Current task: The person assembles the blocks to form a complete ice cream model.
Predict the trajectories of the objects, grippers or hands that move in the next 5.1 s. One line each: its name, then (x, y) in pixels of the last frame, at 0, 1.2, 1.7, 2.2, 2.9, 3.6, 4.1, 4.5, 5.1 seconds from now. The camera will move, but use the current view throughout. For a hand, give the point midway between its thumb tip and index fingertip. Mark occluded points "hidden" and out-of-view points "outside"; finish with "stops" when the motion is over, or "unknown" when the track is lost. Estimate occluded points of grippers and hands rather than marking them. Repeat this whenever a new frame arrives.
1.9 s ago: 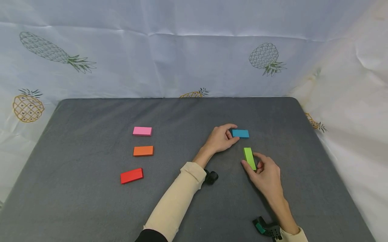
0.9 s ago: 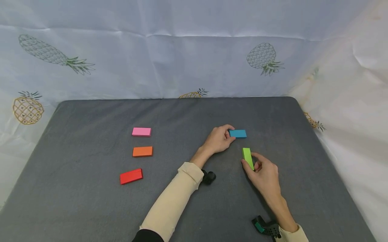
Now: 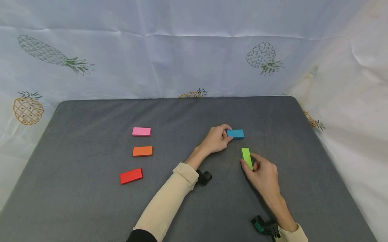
blue rectangular block: (235, 134) (221, 143) (215, 147) (210, 152) stops
lime green rectangular block: (247, 159) (233, 164) (228, 168) (222, 170) (215, 173) (213, 172) stops
left hand: (234, 133) (218, 144) (212, 149) (207, 154) stops
right hand: (246, 159) (231, 166) (226, 169) (219, 171) (213, 176) (209, 174) (209, 171) stops

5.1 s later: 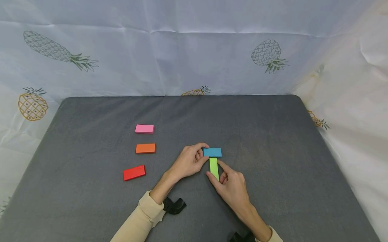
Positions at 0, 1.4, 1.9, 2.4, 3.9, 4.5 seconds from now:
right hand: (212, 168) (211, 168) (216, 164) (218, 153) stops

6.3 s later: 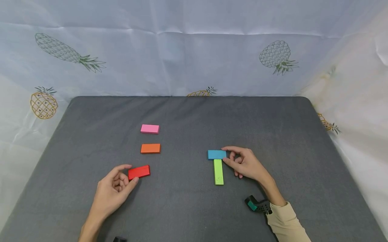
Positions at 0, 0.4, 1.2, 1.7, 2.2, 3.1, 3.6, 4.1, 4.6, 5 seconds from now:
red rectangular block: (139, 172) (139, 172) (139, 173) (139, 173) (145, 171) (163, 158) (177, 150) (187, 147) (194, 144) (198, 144)
left hand: (133, 175) (133, 176) (135, 177) (134, 178) (140, 176) (158, 163) (173, 154) (183, 151) (191, 146) (195, 146)

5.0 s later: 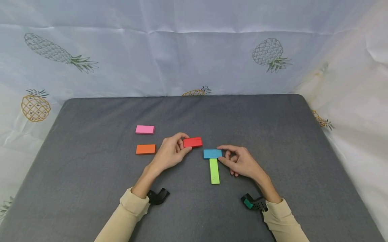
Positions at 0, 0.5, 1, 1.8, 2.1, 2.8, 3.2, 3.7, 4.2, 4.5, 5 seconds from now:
red rectangular block: (193, 143) (195, 144) (197, 144) (202, 145) (203, 145) (204, 145) (204, 145) (206, 145) (208, 145) stops
left hand: (190, 146) (193, 147) (195, 147) (199, 148) (201, 148) (197, 147) (196, 147) (199, 147) (201, 146) stops

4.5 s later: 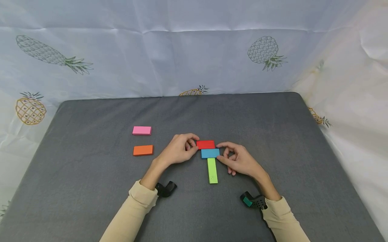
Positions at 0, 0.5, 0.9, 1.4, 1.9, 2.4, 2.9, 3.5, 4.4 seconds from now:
right hand: (217, 154) (217, 154) (218, 154) (218, 154) (218, 154) (218, 154) (218, 150) (216, 145) (215, 145)

